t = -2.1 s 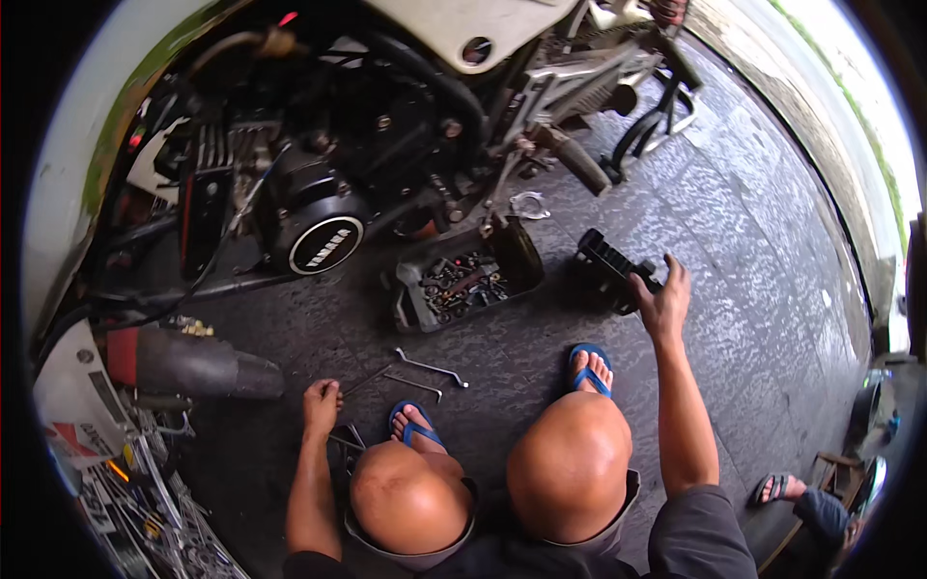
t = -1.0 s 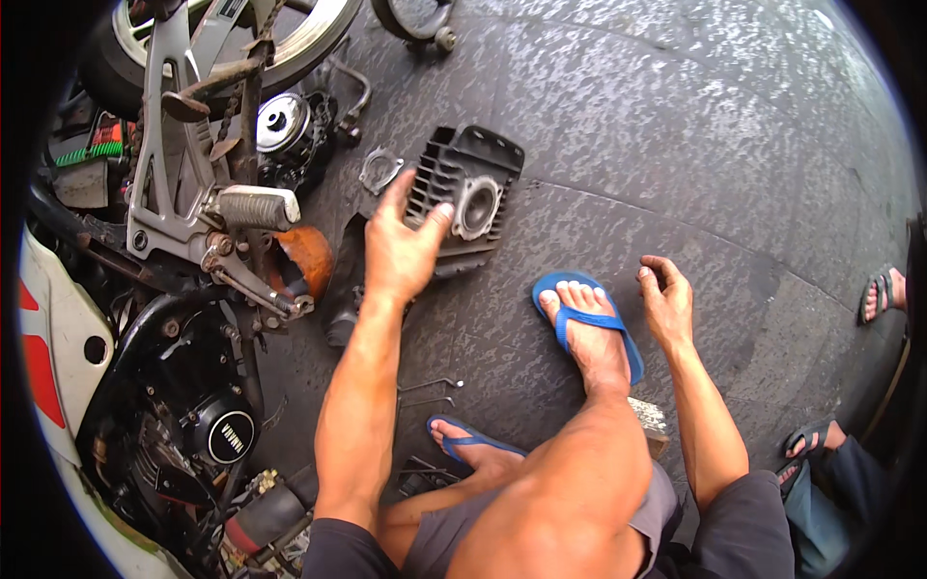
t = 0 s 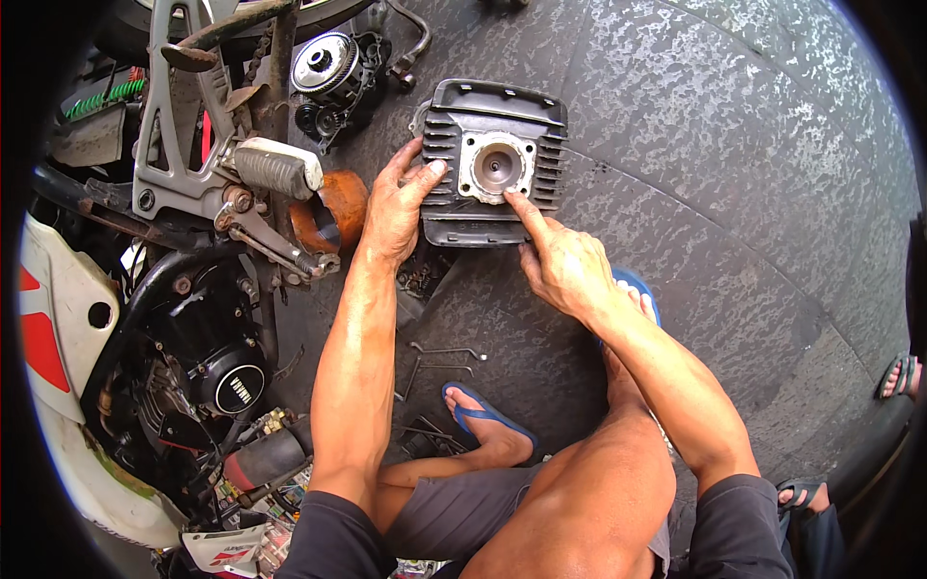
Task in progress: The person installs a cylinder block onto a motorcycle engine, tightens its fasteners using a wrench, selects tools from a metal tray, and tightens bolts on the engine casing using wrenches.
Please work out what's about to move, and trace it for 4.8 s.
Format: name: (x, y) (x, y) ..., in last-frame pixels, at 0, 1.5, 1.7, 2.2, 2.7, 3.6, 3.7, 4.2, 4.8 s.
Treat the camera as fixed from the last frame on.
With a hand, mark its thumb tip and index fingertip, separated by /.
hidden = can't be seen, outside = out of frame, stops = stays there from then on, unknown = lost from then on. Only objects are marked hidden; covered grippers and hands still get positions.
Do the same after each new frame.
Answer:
black finned cylinder head: (494, 164) (513, 30) stops
silver offset ring wrench: (449, 350) (449, 350) (449, 350) (449, 350) (449, 350) (449, 350) (449, 350) (415, 381) (328, 452)
left hand: (442, 164)/(433, 142) (479, 331)/(465, 309) (292, 405)/(283, 388) (181, 427)/(178, 420) (238, 455)/(235, 447) (449, 417)/(449, 410) (435, 386)/(431, 377) (414, 389)/(411, 378) (332, 447)/(321, 450)
right hand: (534, 252)/(522, 192) (674, 242)/(673, 218) (681, 208)/(681, 185) (815, 145)/(797, 106) (319, 374)/(302, 353) (501, 340)/(496, 304) (484, 348)/(478, 314) (455, 405)/(447, 369) (352, 462)/(373, 463)

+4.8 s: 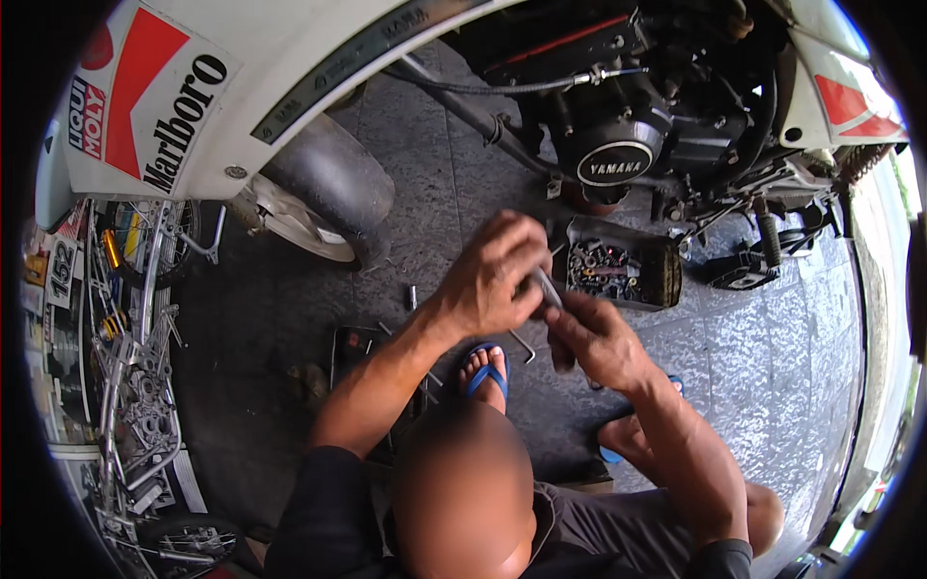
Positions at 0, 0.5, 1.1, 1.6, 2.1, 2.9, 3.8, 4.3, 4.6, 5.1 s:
silver offset ring wrench: (546, 287) (510, 250) (474, 137) (476, 139) (464, 146) (482, 159) (492, 170) (503, 171) (525, 162) (578, 142)
left hand: (532, 285)/(540, 276) (508, 358)/(518, 341) (435, 187)/(426, 161) (469, 28)/(449, 32) (448, 50)/(428, 52) (473, 65)/(445, 73) (346, 211)/(410, 206) (429, 202)/(435, 195) (433, 226)/(450, 214) (559, 251)/(542, 249)
right hand: (546, 322)/(544, 345) (510, 244)/(517, 227) (486, 106)/(496, 101) (484, 108)/(465, 127) (433, 139)/(462, 146) (449, 160)/(469, 162) (489, 140)/(485, 154) (495, 145)/(490, 161) (504, 140)/(502, 156) (528, 123)/(513, 150)

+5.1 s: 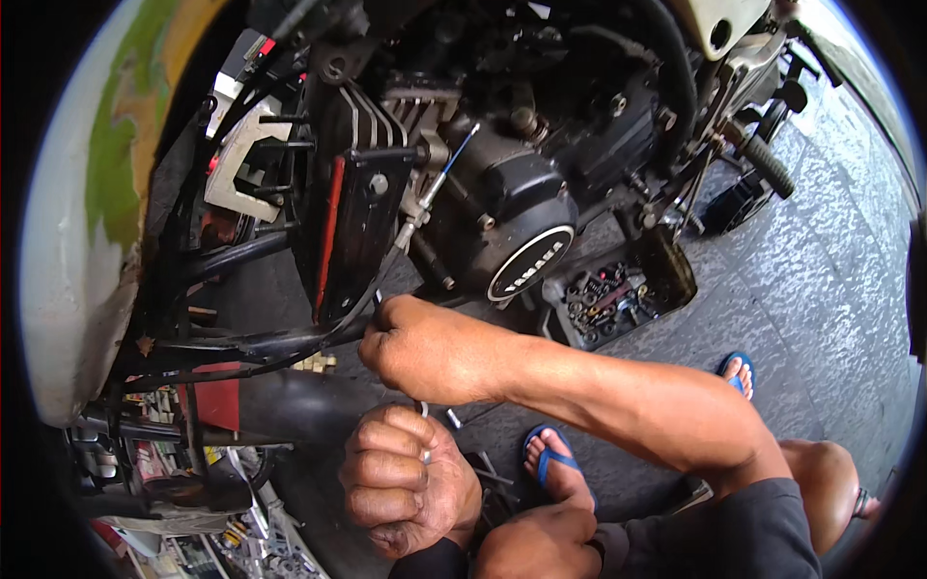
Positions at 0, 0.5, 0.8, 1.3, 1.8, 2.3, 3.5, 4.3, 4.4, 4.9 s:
silver offset ring wrench: (406, 362) (407, 361) (428, 346) (436, 337) (431, 341) (356, 339) (411, 344) (429, 349) (506, 334) (466, 238)
left hand: (401, 543)/(418, 506) (382, 547)/(386, 509) (407, 575)/(402, 513) (546, 460)/(482, 439) (328, 387)/(322, 403) (326, 287)/(287, 270) (352, 282)/(298, 273) (344, 283)/(289, 275) (352, 284)/(294, 278) (452, 322)/(414, 271)
right hand: (366, 352)/(387, 358) (373, 353)/(379, 368) (421, 355)/(425, 292) (399, 352)/(378, 295) (402, 315)/(413, 337) (348, 347)/(364, 345) (399, 339)/(396, 336) (420, 355)/(439, 389) (505, 359)/(485, 378) (465, 245)/(437, 258)

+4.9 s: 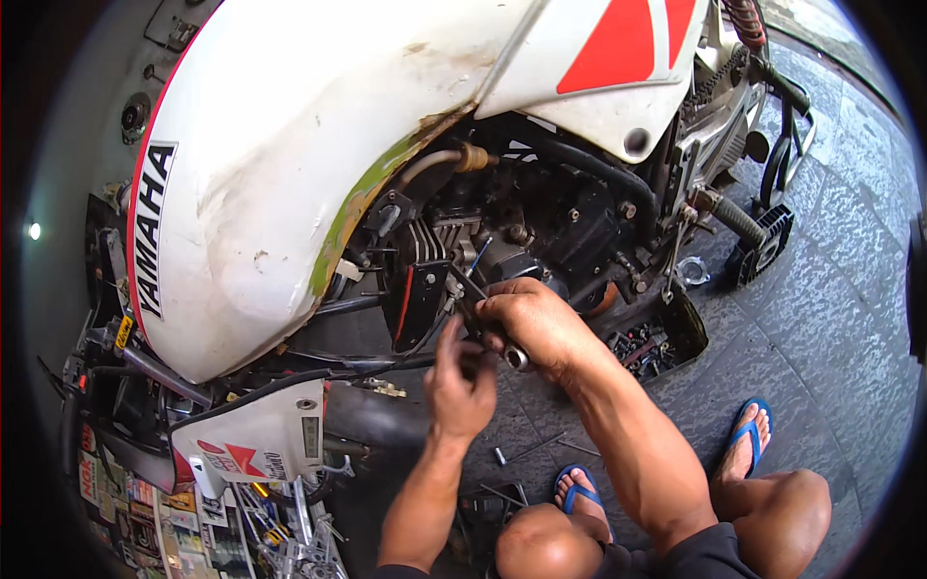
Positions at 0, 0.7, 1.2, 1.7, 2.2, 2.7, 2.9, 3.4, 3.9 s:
silver offset ring wrench: (484, 304) (483, 303) (469, 317) (466, 301) (458, 292) (459, 283) (464, 266) (451, 247) hidden
left hand: (481, 356)/(460, 323) (526, 313)/(463, 276) (462, 300)/(449, 259) (479, 297)/(452, 257) (473, 294)/(454, 260) (468, 273)/(451, 247) (479, 283)/(461, 265) (465, 265)/(447, 256) (448, 255)/(450, 239)
right hand: (481, 308)/(469, 315) (446, 367)/(484, 292) (476, 311)/(474, 291) (482, 368)/(548, 313) (506, 450)/(599, 338) (519, 369)/(584, 274) (543, 397)/(620, 275) (549, 270)/(576, 198) (501, 103)/(530, 68)

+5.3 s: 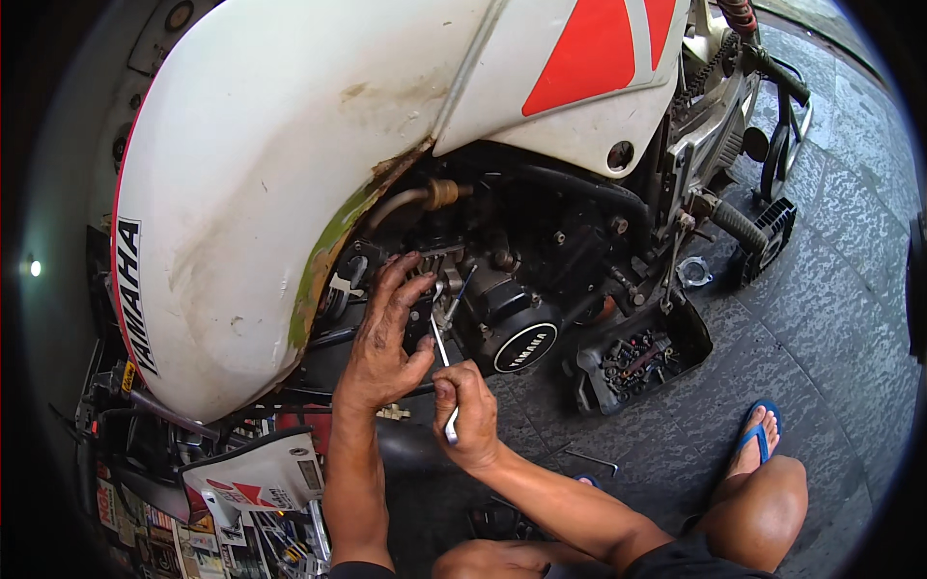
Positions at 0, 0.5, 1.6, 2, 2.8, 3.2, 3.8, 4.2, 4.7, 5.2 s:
silver offset ring wrench: (442, 355) (437, 359) (483, 249) (497, 252) (462, 356) (451, 358) (485, 240) (546, 418) (631, 494) (631, 494)
right hand: (445, 377)/(446, 373) (435, 385)/(438, 372) (470, 222)/(477, 235) (515, 207)/(504, 237) (462, 378)/(474, 371) (450, 387)/(454, 376) (515, 205)/(513, 213) (556, 433)/(563, 426) (483, 311)/(486, 296) (453, 272)/(452, 249)

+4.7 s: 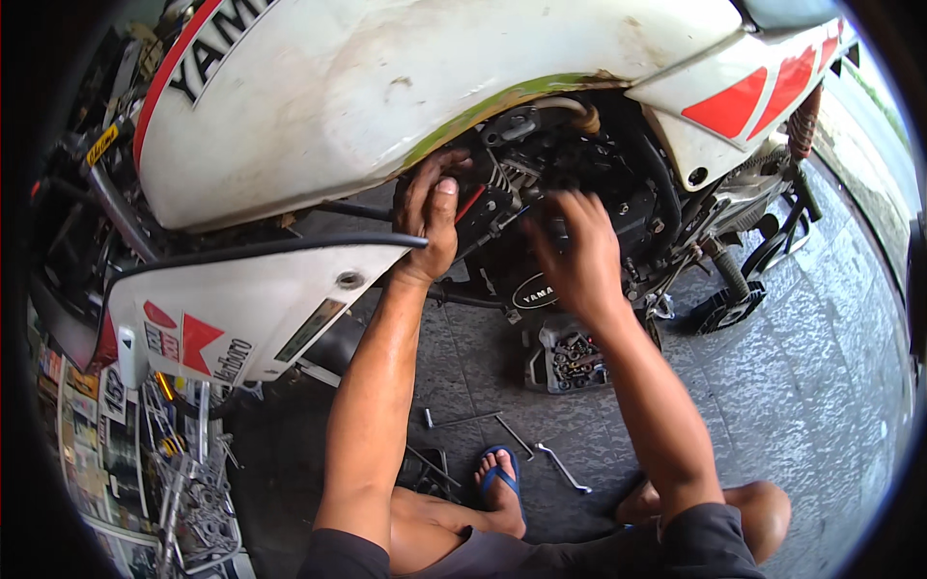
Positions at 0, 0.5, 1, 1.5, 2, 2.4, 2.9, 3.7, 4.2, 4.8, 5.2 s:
left hand: (442, 179)/(460, 154) (405, 162)/(431, 147) (441, 260)/(437, 256) (442, 255)/(432, 249) (465, 253)/(446, 253) (466, 252)/(450, 254) (451, 247)/(447, 250) (444, 247)/(441, 245) (449, 247)/(445, 248) (456, 246)/(449, 241) (463, 248)/(458, 239)
right hand: (534, 236)/(544, 223) (507, 195)/(511, 176) (488, 234)/(495, 194) (490, 230)/(494, 182) (510, 221)/(511, 177) (512, 222)/(511, 174) (504, 217)/(504, 176) (498, 224)/(502, 179) (499, 223)/(504, 178) (498, 229)/(503, 184) (509, 217)/(514, 182)

